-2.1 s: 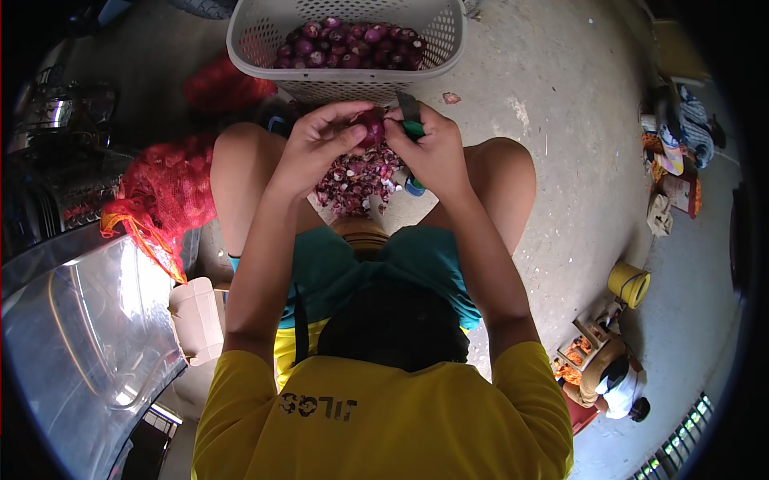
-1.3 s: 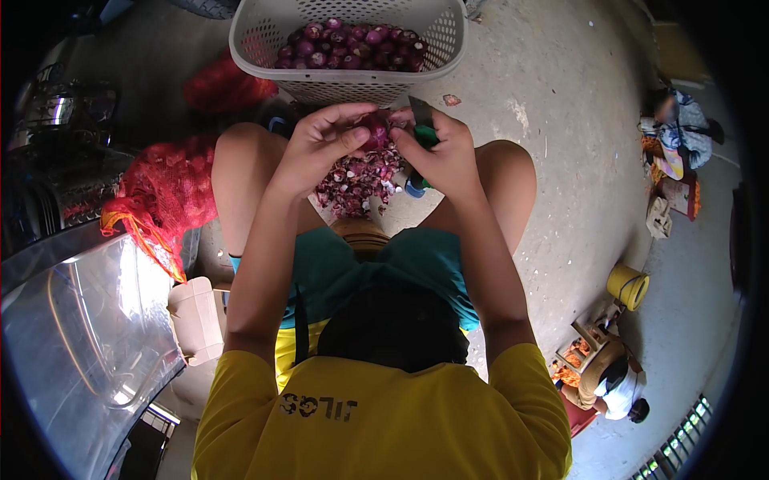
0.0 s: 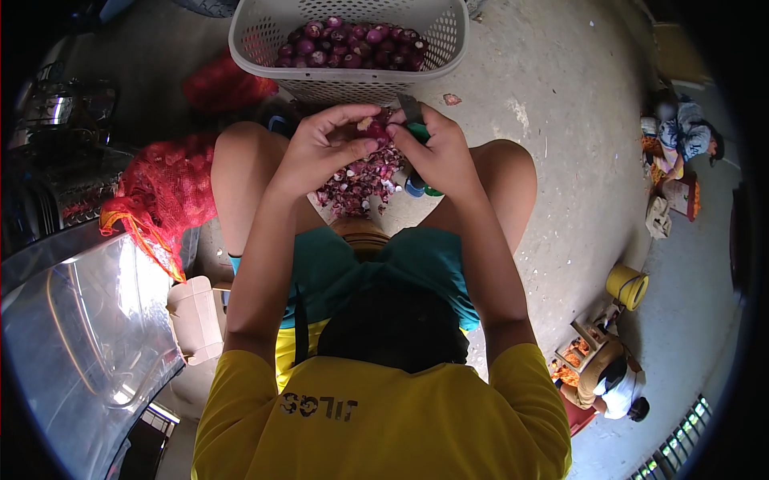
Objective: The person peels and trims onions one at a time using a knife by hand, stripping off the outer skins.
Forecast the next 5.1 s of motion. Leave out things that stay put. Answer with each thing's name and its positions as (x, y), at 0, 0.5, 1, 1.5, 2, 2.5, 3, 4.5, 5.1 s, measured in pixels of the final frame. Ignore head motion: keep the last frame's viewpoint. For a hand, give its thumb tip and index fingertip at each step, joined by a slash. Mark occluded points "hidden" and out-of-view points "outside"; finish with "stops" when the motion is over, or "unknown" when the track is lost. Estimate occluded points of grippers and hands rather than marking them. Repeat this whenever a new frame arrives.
red onion: (373, 130) (372, 128) (369, 127) (372, 127) (371, 128) (365, 122) (355, 115) (350, 109) (356, 115)
green-handled knife: (417, 131) (427, 139) (408, 129) (397, 117) (398, 117) (394, 121) (386, 121) (383, 111) (408, 122)
left hand: (370, 146)/(376, 110) (372, 145)/(376, 103) (370, 143)/(370, 107) (372, 143)/(371, 109) (369, 144)/(372, 109) (360, 129)/(369, 100) (346, 114)/(357, 89) (348, 113)/(350, 86) (365, 129)/(363, 92)
right hand: (393, 132)/(397, 120) (407, 123)/(412, 114) (397, 131)/(404, 126) (398, 128)/(407, 124) (398, 128)/(407, 125) (394, 133)/(401, 129) (389, 136)/(385, 117) (387, 121)/(385, 94) (384, 125)/(398, 121)

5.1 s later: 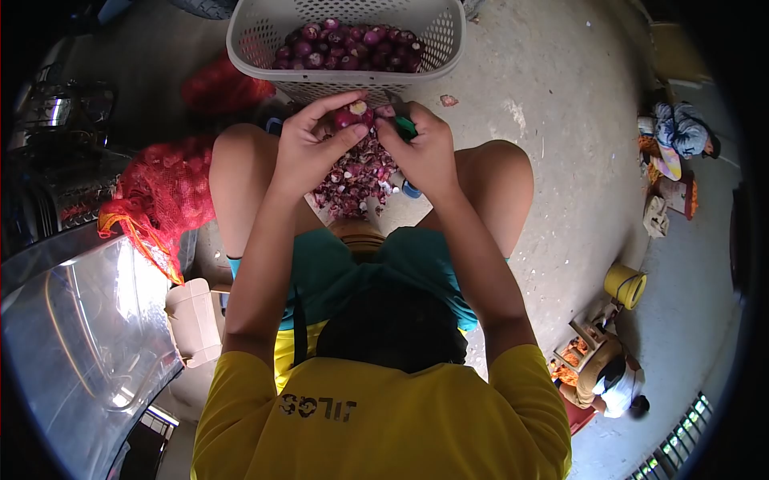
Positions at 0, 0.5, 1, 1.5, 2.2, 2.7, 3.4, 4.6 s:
red onion: (353, 118) (359, 123) (360, 123) (356, 116) (330, 108) (329, 115) (343, 120) (352, 117)
green-handled knife: (405, 124) (401, 125) (409, 125) (412, 123) (407, 124) (397, 125) (382, 124) (396, 119)
left hand: (362, 131)/(360, 94) (368, 143)/(369, 103) (366, 140)/(370, 102) (350, 119)/(358, 90) (309, 95)/(338, 85) (304, 90)/(336, 95) (328, 101)/(349, 101) (353, 122)/(361, 97)
right hand: (381, 127)/(395, 122) (377, 132)/(394, 130) (383, 129)/(393, 124) (393, 127)/(391, 117) (392, 123)/(406, 125) (380, 128)/(387, 126) (358, 130)/(382, 136) (374, 123)/(389, 128)

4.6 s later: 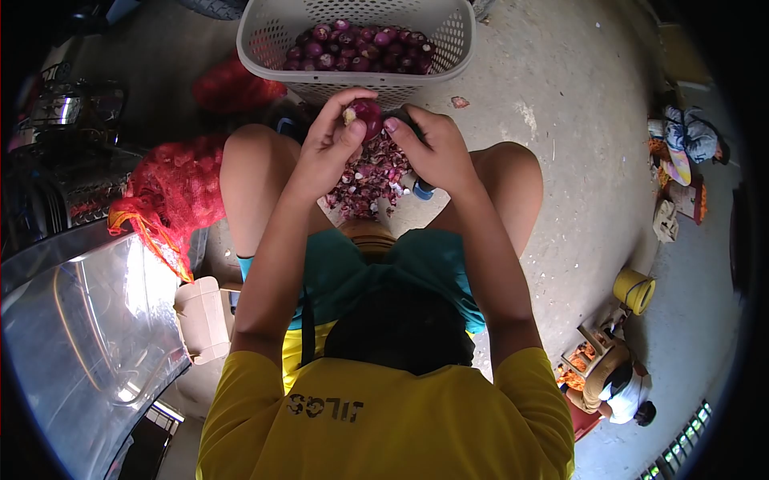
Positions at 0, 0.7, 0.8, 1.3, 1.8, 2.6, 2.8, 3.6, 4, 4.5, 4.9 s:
red onion: (363, 119) (367, 121) (367, 123) (367, 144) (363, 146) (355, 137) (360, 139) (349, 126) (356, 129) (355, 123) (349, 117)
green-handled knife: (406, 121) (409, 120) (411, 121) (404, 132) (401, 140) (407, 139) (410, 137) (407, 145) (407, 151) (415, 156) (419, 138)
left hand: (364, 123)/(372, 99) (371, 134)/(375, 99) (369, 131)/(376, 97) (360, 130)/(373, 119) (356, 118)/(374, 126) (343, 103)/(364, 127) (348, 107)/(358, 135) (334, 99)/(358, 116) (338, 103)/(365, 115) (333, 100)/(366, 112) (330, 96)/(365, 98)
right hand: (385, 124)/(400, 130) (388, 129)/(401, 135) (390, 130)/(402, 132) (380, 140)/(397, 141) (374, 145)/(398, 149) (376, 143)/(375, 124) (378, 140)/(379, 126) (378, 145)/(386, 129) (375, 154)/(377, 137) (381, 166)/(381, 148) (391, 140)/(397, 125)

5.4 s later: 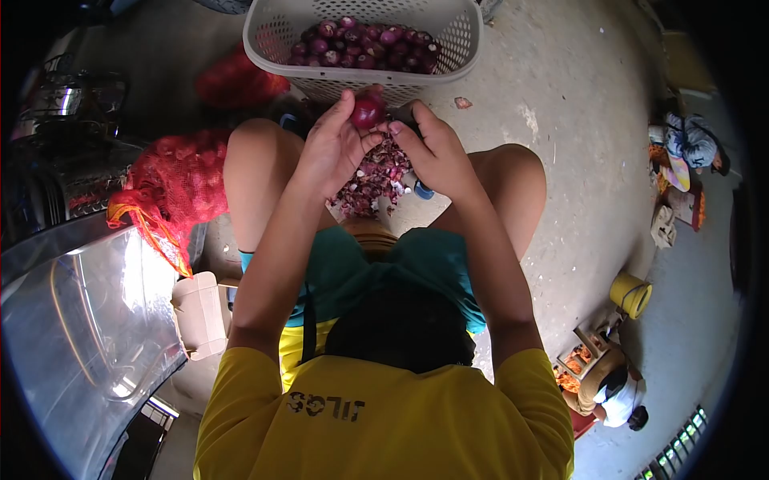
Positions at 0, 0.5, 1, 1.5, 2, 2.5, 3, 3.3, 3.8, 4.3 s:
green-handled knife: (411, 122) (404, 123) (412, 126) (405, 128) (403, 136) (411, 140) (402, 137) (400, 144) (410, 133) (407, 132)
left hand: (342, 91)/(377, 91) (359, 100)/(381, 90) (358, 101)/(381, 92) (360, 104)/(381, 97) (356, 103)/(380, 101) (352, 99)/(368, 96) (369, 104)/(365, 106) (368, 105)/(363, 110) (349, 94)/(365, 106) (347, 97)/(369, 109)
right hand: (392, 128)/(406, 123) (385, 126)/(404, 130) (390, 128)/(411, 128) (381, 131)/(405, 137) (379, 138)/(406, 139) (385, 134)/(389, 115) (382, 138)/(391, 113) (376, 148)/(386, 121) (378, 131)/(384, 104) (374, 133)/(379, 118)

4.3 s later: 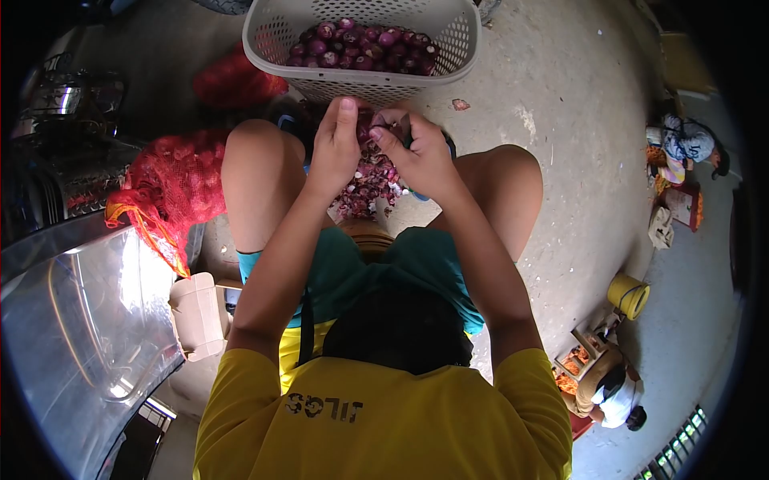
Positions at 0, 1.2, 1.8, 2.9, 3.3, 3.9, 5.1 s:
green-handled knife: (405, 133) (419, 122) (408, 118) (419, 118) (427, 125) (386, 77) (391, 107)
red onion: hidden hidden hidden hidden (137, 207) (300, 95) (347, 98)
left hand: (345, 98)/(367, 110) (300, 12)/(293, 9) (165, 199)/(165, 194) (176, 182)/(174, 185) (145, 203)/(135, 200) (301, 113)/(297, 60) (328, 89)/(321, 61)
right hand: (372, 135)/(378, 119) (414, 136)/(423, 124) (396, 129)/(411, 130) (403, 125)/(425, 125) (412, 132)/(430, 131) (371, 88)/(383, 73) (366, 79)/(361, 95)

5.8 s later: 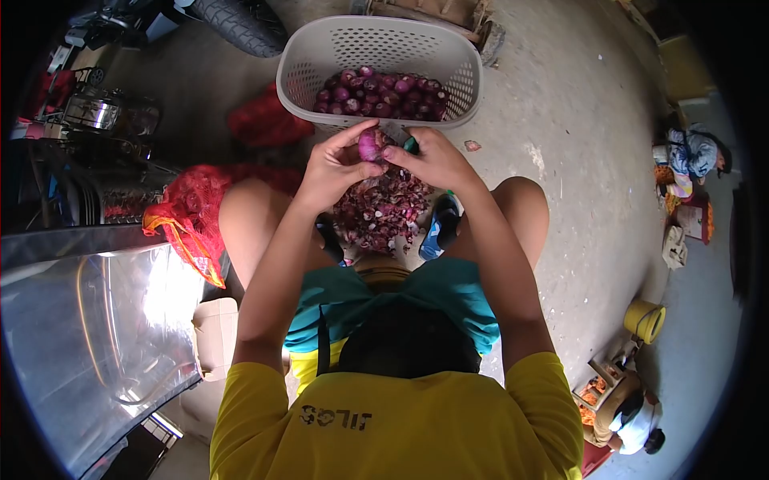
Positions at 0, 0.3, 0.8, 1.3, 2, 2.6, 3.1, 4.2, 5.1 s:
red onion: (371, 145) (373, 148) (369, 142) (370, 144) (357, 137) (359, 142) (367, 149) (349, 139) (352, 146)
left hand: (382, 169)/(377, 123) (383, 172)/(377, 127) (382, 161)/(366, 123) (384, 161)/(374, 130) (377, 153)/(351, 122) (372, 156)/(368, 141) (378, 160)/(367, 140) (360, 172)/(344, 124) (359, 162)/(345, 125)
right hand: (382, 155)/(394, 146) (379, 152)/(398, 159) (380, 140)/(399, 148) (384, 137)/(406, 138) (393, 146)/(411, 136) (395, 156)/(401, 146) (386, 140)/(387, 141) (385, 157)/(390, 135) (395, 165)/(404, 148)

